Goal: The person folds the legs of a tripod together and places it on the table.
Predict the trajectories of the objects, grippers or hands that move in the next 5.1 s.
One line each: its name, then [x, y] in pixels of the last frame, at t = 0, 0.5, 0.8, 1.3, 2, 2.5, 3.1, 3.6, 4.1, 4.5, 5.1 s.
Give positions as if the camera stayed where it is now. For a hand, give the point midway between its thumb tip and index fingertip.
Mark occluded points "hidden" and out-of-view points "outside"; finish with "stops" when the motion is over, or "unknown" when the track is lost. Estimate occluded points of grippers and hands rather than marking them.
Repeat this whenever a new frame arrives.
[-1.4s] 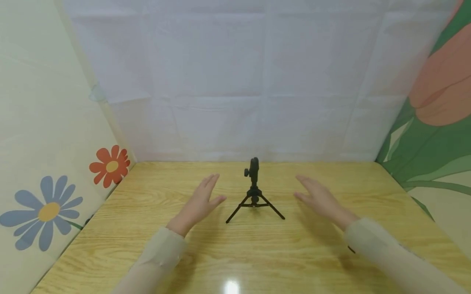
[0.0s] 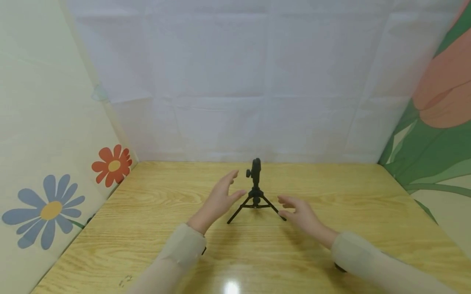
left hand: [234, 180] [242, 176] [246, 174] [250, 170] stops
right hand: [271, 203] [267, 204] [265, 204] [262, 203] [260, 203] [259, 203] [258, 204] [257, 202] [256, 200] stops

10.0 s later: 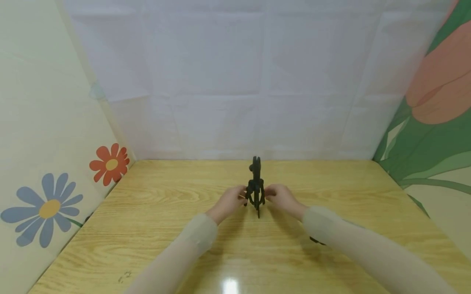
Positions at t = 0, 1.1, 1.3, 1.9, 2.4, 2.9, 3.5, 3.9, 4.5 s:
right hand: [257, 195] [255, 204] [254, 202] [254, 201] [254, 201] [254, 200] [252, 202] [250, 202] [249, 201]

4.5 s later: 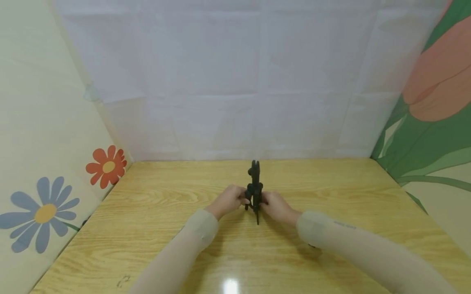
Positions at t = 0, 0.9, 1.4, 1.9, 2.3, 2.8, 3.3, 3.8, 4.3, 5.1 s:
right hand: [248, 201] [256, 207] [256, 205] [254, 201] [252, 199] [248, 197] stops

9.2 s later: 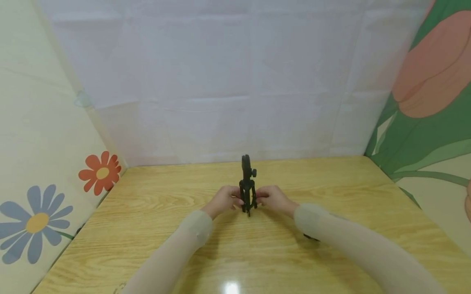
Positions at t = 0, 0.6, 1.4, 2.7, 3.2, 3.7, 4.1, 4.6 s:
left hand: [238, 200] [237, 200] [236, 201] [236, 201] [236, 202] [237, 202] [236, 181] [233, 174]
right hand: [246, 200] [245, 200] [244, 199] [239, 202] [237, 204] [237, 203] [240, 206] [247, 205]

